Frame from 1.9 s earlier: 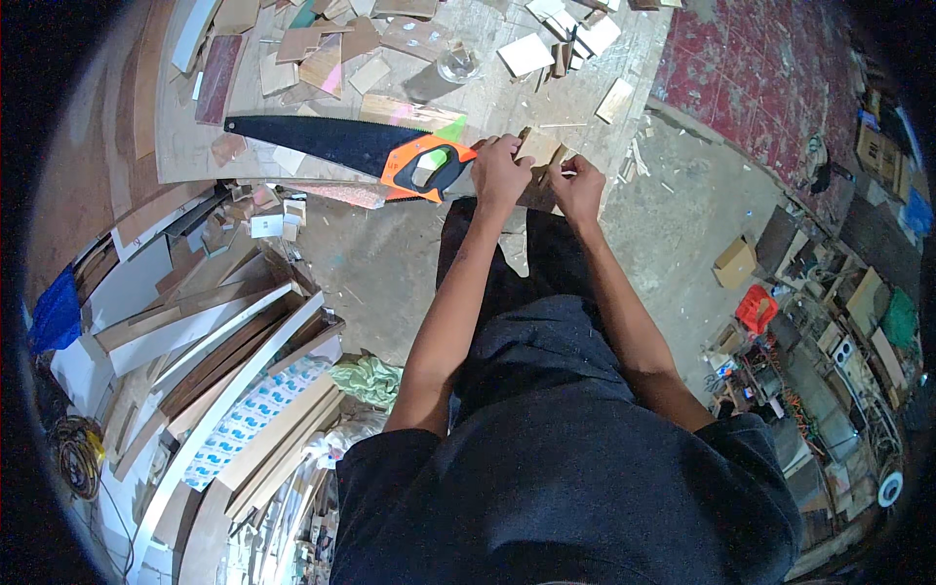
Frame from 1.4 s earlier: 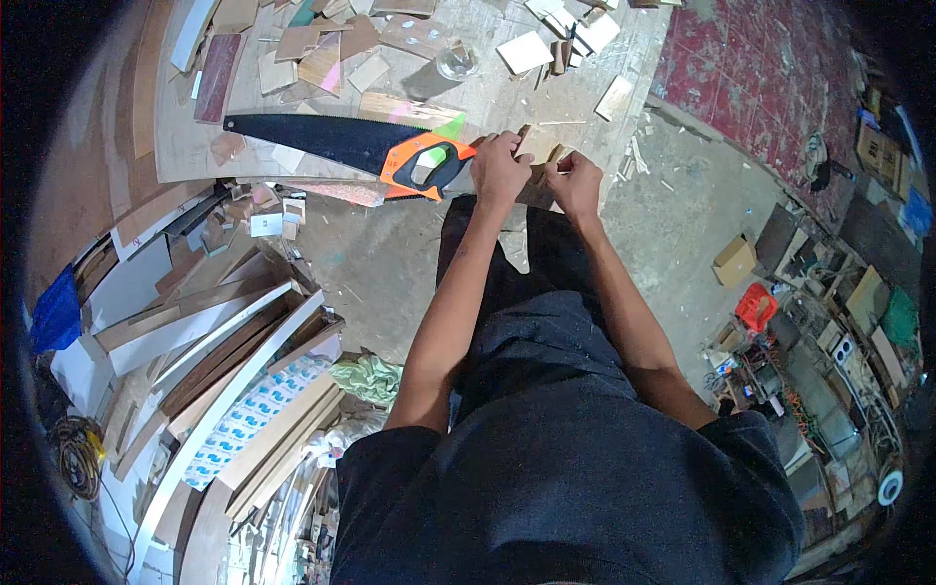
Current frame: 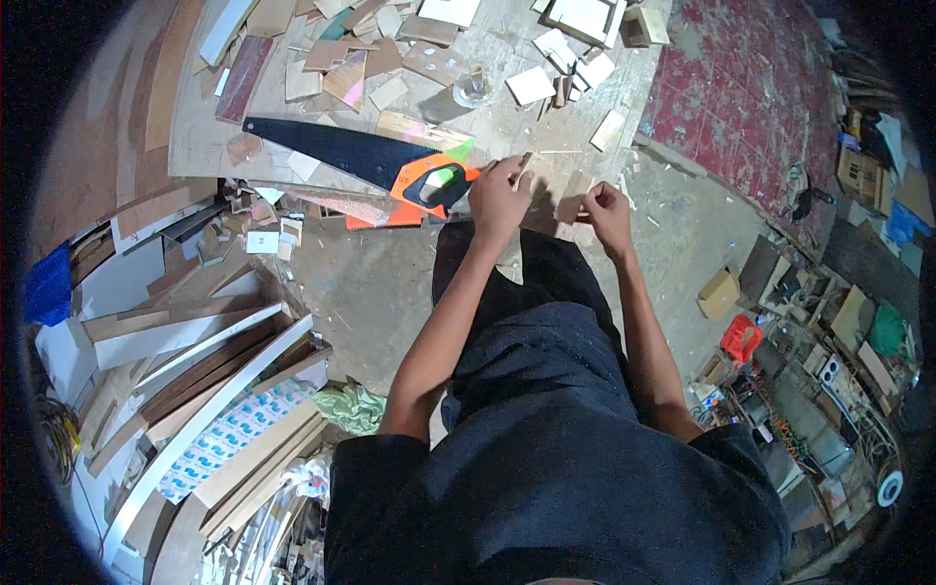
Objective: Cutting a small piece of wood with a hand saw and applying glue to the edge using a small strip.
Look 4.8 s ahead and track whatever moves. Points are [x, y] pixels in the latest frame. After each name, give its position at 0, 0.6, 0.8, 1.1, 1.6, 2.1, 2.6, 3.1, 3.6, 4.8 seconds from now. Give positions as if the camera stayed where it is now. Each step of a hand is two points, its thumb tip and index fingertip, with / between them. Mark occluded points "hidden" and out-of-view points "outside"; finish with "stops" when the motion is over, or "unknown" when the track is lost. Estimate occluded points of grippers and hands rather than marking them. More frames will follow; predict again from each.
small rectangular plywood piece: [524, 164] [453, 201] [427, 219] [402, 241] [407, 250] [407, 257] [397, 246] [490, 345] [585, 345] [721, 391]
small tan wood block: [576, 203] [529, 179] stops
thin glue-coated strip: [475, 86] [475, 86] [475, 86] [490, 87] [491, 82] [496, 94] [513, 109] [639, 275] [773, 289] [778, 312]
left hand: [530, 177]/[516, 161] [457, 225]/[451, 183] [432, 244]/[420, 198] [415, 264]/[396, 218] [417, 275]/[396, 229] [420, 282]/[394, 233] [409, 277]/[384, 212] [473, 412]/[477, 237] [575, 410]/[555, 232] [721, 442]/[715, 295]
right hand: [583, 195]/[586, 199] [488, 153]/[500, 144] [493, 112]/[508, 96] [502, 91]/[508, 88] [501, 88]/[509, 92] [517, 80]/[516, 97] [573, 115]/[562, 122] [713, 259]/[694, 243] [784, 278]/[781, 259] [790, 255]/[795, 246]

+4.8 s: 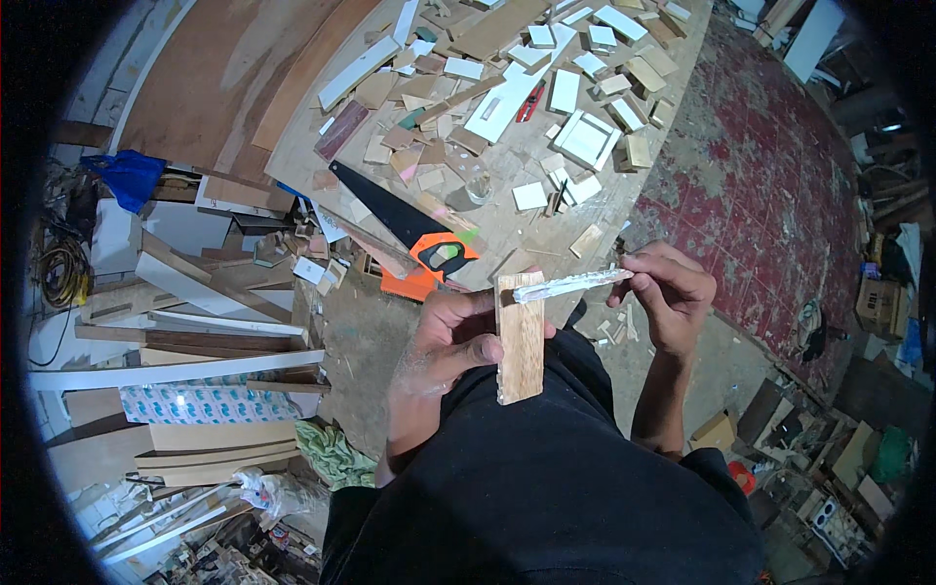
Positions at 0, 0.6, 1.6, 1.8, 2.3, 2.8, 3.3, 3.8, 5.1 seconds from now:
small rectangular plywood piece: [521, 336] [523, 337] [493, 279] [484, 286] [471, 306] [462, 316] [455, 328] [436, 333] [450, 289]
thin glue-coated strip: [573, 284] [579, 297] [551, 298] [560, 299] [553, 318] [542, 318] [550, 326] [542, 332] [509, 292]
left hand: [497, 351]/[532, 279] [502, 363]/[536, 272] [526, 314]/[484, 235] [517, 326]/[466, 245] [502, 348]/[449, 272] [496, 351]/[432, 295] [482, 362]/[420, 331] [472, 364]/[399, 297] [432, 328]/[432, 237]
right hand: [632, 273]/[624, 259] [637, 280]/[623, 272] [618, 297]/[612, 279] [625, 300]/[621, 285] [629, 309]/[623, 295] [608, 318]/[597, 302] [609, 325]/[597, 313] [610, 327]/[602, 315] [609, 285]/[604, 269]

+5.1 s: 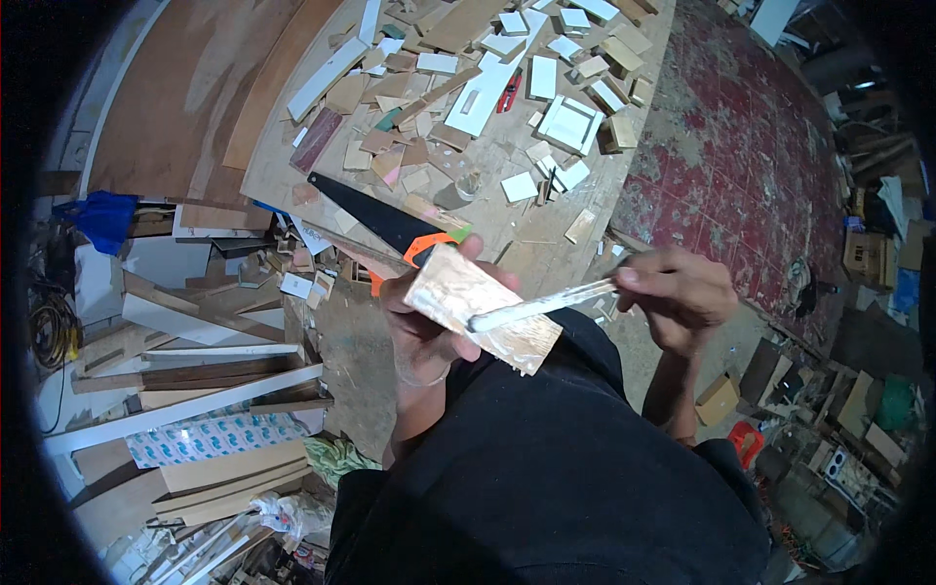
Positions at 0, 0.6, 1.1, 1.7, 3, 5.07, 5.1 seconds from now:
small rectangular plywood piece: [483, 309] [499, 302] [500, 300] [478, 295] [366, 308] [354, 309] [357, 305]
thin glue-coated strip: [544, 304] [550, 299] [573, 331] [576, 317] [557, 223] [477, 191] [479, 190]
left hand: [470, 352]/[454, 254] [467, 331]/[504, 249] [476, 340]/[497, 253] [491, 344]/[462, 251] [381, 339]/[331, 294] [362, 326]/[341, 292] [363, 324]/[343, 289]
right hand: [636, 283]/[633, 271] [638, 266]/[626, 260] [644, 290]/[634, 285] [642, 290]/[634, 281] [604, 239]/[599, 232] [506, 192]/[503, 200] [511, 193]/[506, 201]

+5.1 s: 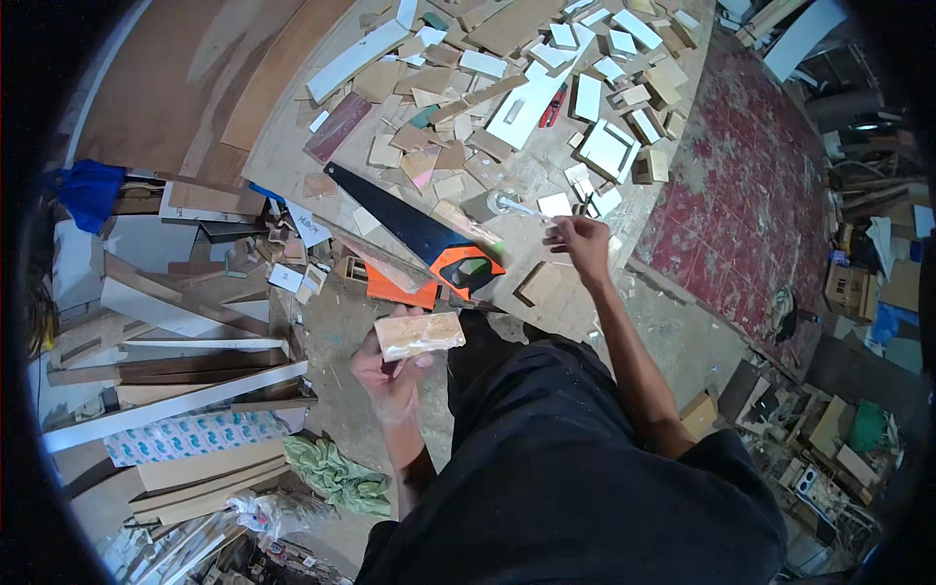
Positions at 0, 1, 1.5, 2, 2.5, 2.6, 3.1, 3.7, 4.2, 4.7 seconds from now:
small rectangular plywood piece: [420, 335] [549, 308] [550, 331] [551, 345] [536, 348] [544, 348] [574, 367] [591, 380] [578, 378] [580, 378]
thin glue-coated strip: [526, 211] [610, 328] [598, 345] [601, 369] [599, 374] [607, 373] [609, 310] [617, 339] [611, 335] [642, 272]
left hand: [429, 357]/[400, 314] [529, 329]/[520, 264] [516, 348]/[520, 283] [515, 362]/[532, 292] [507, 365]/[518, 304] [513, 367]/[530, 305] [546, 377]/[568, 319] [563, 388]/[592, 332] [547, 384]/[581, 341] [546, 385]/[581, 344]
right hand: [560, 218]/[552, 224] [673, 332]/[676, 327] [659, 341]/[663, 334] [660, 345]/[661, 342] [662, 338]/[659, 333] [669, 335]/[666, 329] [673, 307]/[680, 298] [677, 320]/[680, 312] [669, 319]/[672, 316] [673, 298]/[673, 275]

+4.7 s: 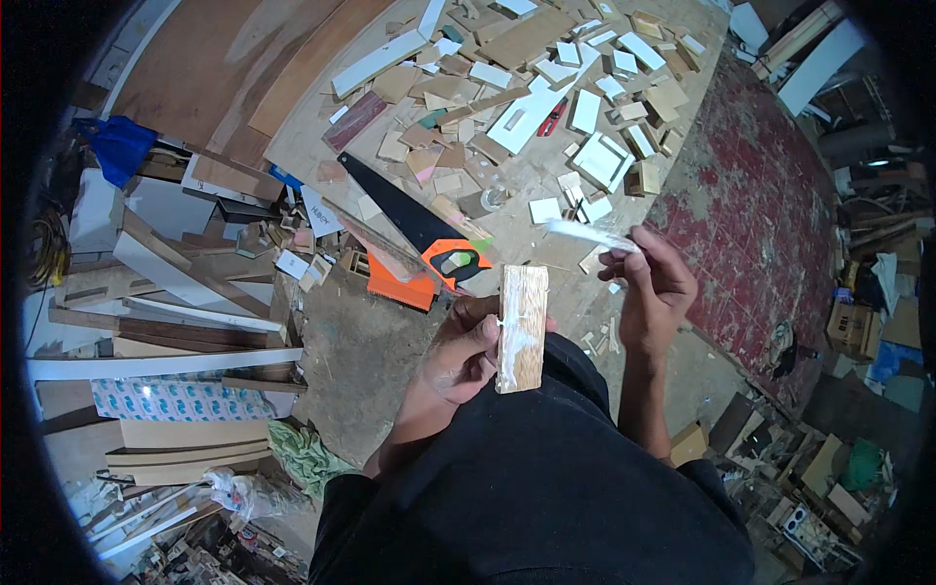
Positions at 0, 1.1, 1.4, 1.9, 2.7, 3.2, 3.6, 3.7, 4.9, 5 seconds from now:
small rectangular plywood piece: [522, 328] [521, 289] [536, 299] [539, 309] [539, 314] [542, 305] [523, 297] [520, 297] [520, 327] [517, 331]
thin glue-coated strip: [592, 235] [661, 204] [668, 213] [665, 232] [654, 229] [670, 211] [643, 208] [645, 210] [559, 323] [567, 324]
left hand: [485, 325]/[528, 297] [517, 323]/[501, 241] [474, 329]/[491, 249] [489, 307]/[505, 273] [489, 310]/[511, 283] [503, 340]/[521, 271] [527, 329]/[521, 257] [522, 325]/[517, 254] [495, 336]/[527, 294] [493, 339]/[528, 297]
right hand: [625, 263]/[624, 240] [590, 287]/[612, 273] [594, 286]/[625, 277] [600, 293]/[633, 290] [599, 292]/[634, 289] [600, 283]/[632, 281] [590, 280]/[611, 281] [605, 276]/[615, 284] [612, 321]/[605, 310] [620, 316]/[613, 307]

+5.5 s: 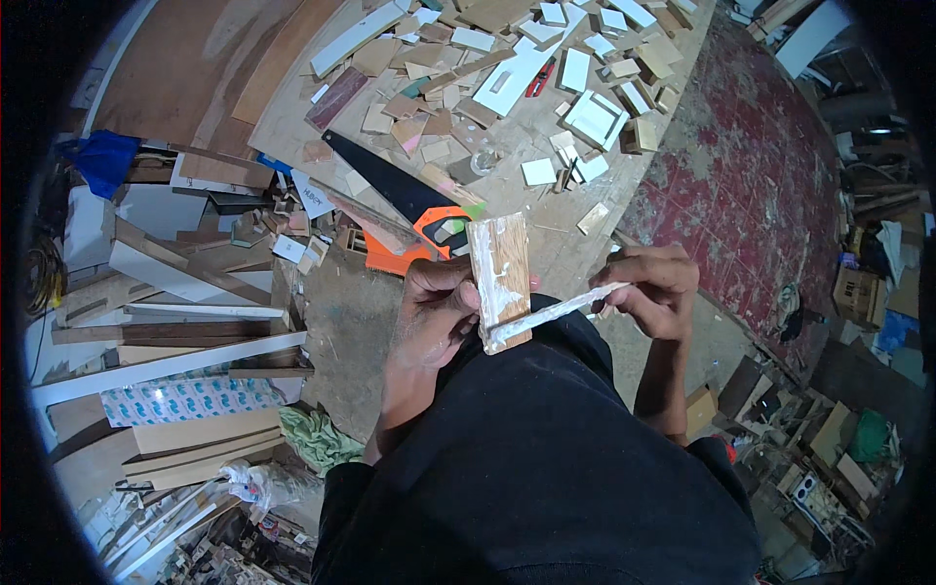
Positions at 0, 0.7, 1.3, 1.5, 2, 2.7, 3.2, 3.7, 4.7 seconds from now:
small rectangular plywood piece: [500, 282] [480, 261] [480, 252] [481, 252] [473, 255] [460, 247] [450, 251] [460, 257] [465, 258]
thin glue-coated strip: [557, 310] [554, 298] [571, 293] [566, 288] [573, 295] [553, 298] [568, 299] [549, 307] [547, 289]
left hand: [468, 294]/[505, 257] [454, 287]/[466, 249] [459, 288]/[470, 242] [458, 282]/[469, 223] [470, 293]/[471, 216] [458, 282]/[457, 215] [427, 288]/[435, 214] [441, 294]/[453, 209] [447, 296]/[454, 210]
right hand: [609, 285]/[599, 276] [606, 279]/[596, 267] [621, 279]/[612, 266] [619, 276]/[610, 261] [634, 291]/[634, 266] [617, 306]/[616, 281] [629, 288]/[615, 295] [605, 284]/[602, 308] [610, 268]/[607, 294]

